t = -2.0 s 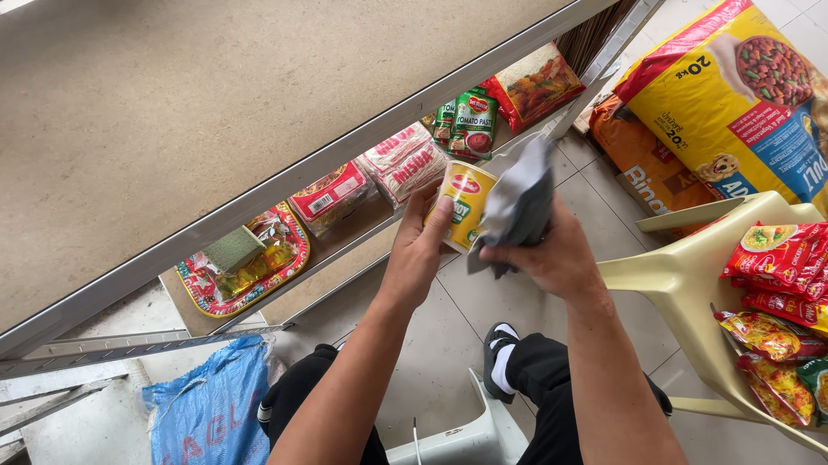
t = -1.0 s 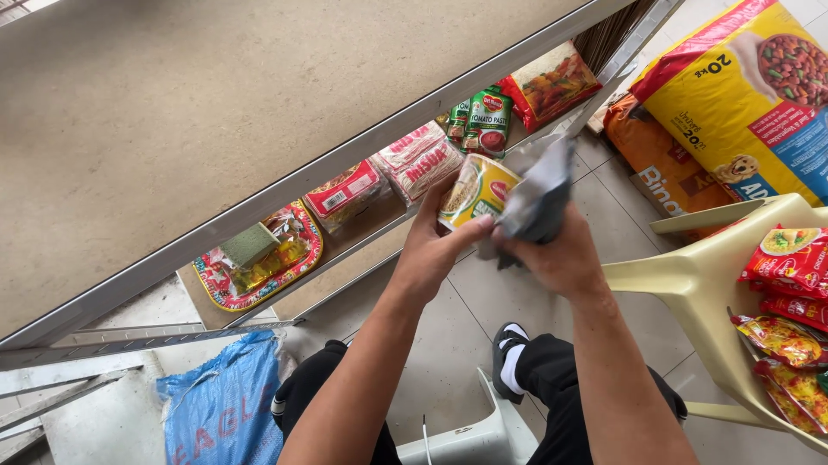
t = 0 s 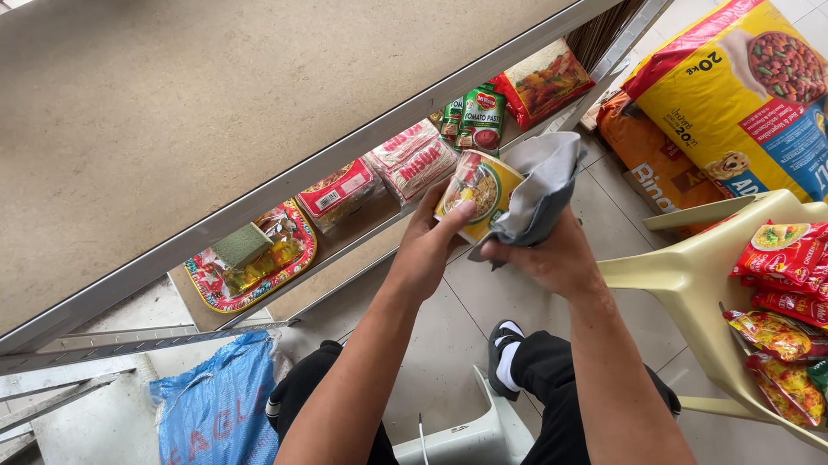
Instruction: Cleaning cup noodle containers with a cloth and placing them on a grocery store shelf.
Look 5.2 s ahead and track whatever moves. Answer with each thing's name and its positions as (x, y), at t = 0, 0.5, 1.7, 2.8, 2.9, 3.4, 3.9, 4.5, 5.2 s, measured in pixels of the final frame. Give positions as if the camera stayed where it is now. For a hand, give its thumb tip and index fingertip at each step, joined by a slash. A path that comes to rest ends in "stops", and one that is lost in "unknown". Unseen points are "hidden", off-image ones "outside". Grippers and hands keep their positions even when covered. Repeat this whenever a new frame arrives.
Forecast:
yellow cup noodle container: (477, 198) (478, 202) (478, 197) (486, 204) (484, 207) (483, 200) (479, 200) (474, 202) (494, 207)
grey and white cloth: (537, 191) (540, 191) (546, 192) (540, 191) (546, 187) (546, 187) (534, 192) (518, 198) (568, 167)
left hand: (477, 214)/(460, 178) (462, 202)/(459, 173) (480, 214)/(457, 179) (482, 218)/(460, 180) (469, 205)/(468, 179) (464, 201)/(477, 184) (475, 207)/(463, 185) (462, 197)/(467, 186) (485, 219)/(473, 182)
right hand: (487, 252)/(501, 198) (493, 241)/(510, 195) (509, 214)/(536, 176) (498, 243)/(523, 180) (497, 243)/(520, 183) (503, 241)/(514, 185) (494, 248)/(517, 183) (495, 252)/(526, 174) (533, 201)/(537, 191)

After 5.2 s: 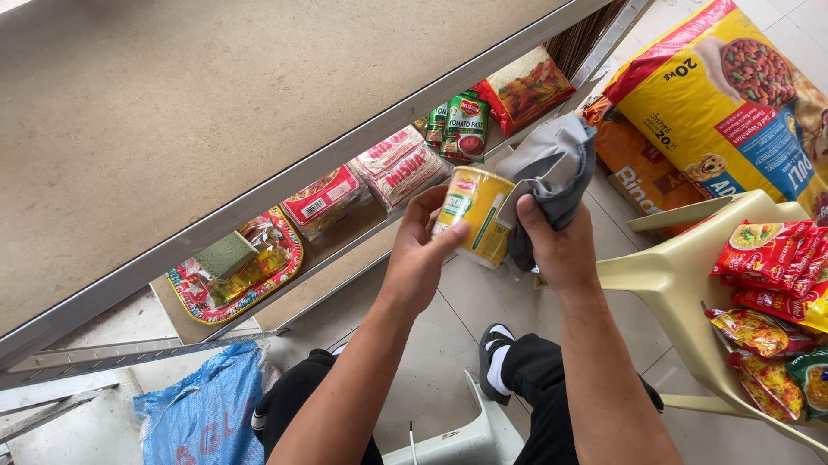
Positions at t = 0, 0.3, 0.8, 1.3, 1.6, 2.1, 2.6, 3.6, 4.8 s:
yellow cup noodle container: (476, 216) (452, 209) (457, 214) (460, 217) (478, 222) (465, 216) (451, 211) (458, 226) (460, 244)
grey and white cloth: (550, 174) (494, 206) (500, 206) (511, 203) (552, 171) (532, 178) (495, 242) (497, 222) (480, 216)
left hand: (468, 227)/(455, 190) (437, 203)/(453, 189) (454, 210)/(446, 186) (464, 220)/(449, 192) (471, 222)/(457, 190) (467, 222)/(442, 180) (484, 258)/(432, 174) (478, 256)/(445, 179) (482, 266)/(451, 182)
right hand: (515, 208)/(519, 199) (473, 269)/(502, 176) (474, 248)/(501, 186) (485, 242)/(508, 181) (515, 204)/(522, 199) (494, 218)/(502, 197) (469, 275)/(491, 206) (485, 270)/(486, 242) (484, 228)/(493, 201)

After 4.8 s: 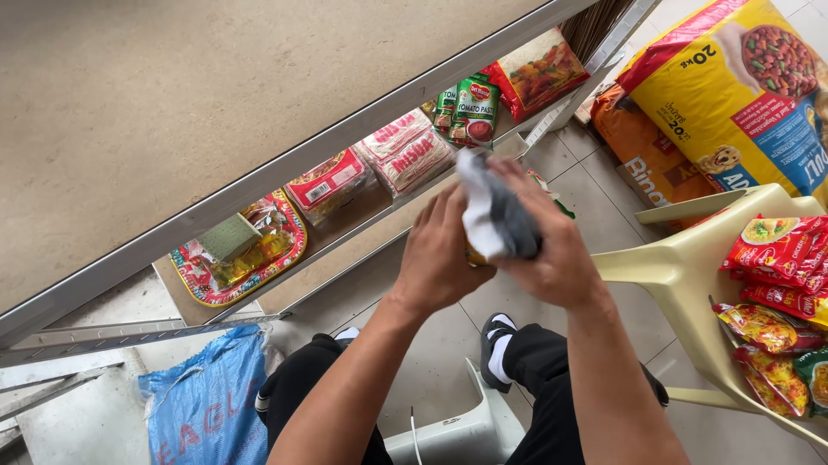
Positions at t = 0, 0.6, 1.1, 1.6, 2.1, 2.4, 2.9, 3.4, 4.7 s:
yellow cup noodle container: (472, 239) (455, 195) (455, 196) (453, 217) (446, 205) (441, 195) (480, 222) (492, 239) (453, 216)
grey and white cloth: (494, 211) (483, 232) (481, 231) (483, 219) (532, 213) (539, 191) (536, 187) (532, 196) (505, 219)
left hand: (493, 262)/(466, 175) (477, 248)/(448, 171) (467, 247)/(452, 177) (471, 245)/(449, 173) (470, 246)/(434, 165) (457, 212)/(433, 176) (478, 224)/(470, 193) (495, 244)/(471, 186) (439, 190)/(468, 197)
right hand: (499, 223)/(508, 196) (484, 269)/(482, 198) (488, 267)/(467, 213) (491, 258)/(467, 203) (545, 226)/(516, 204) (590, 188)/(550, 155) (565, 196)/(521, 180) (542, 217)/(537, 181) (499, 218)/(510, 160)

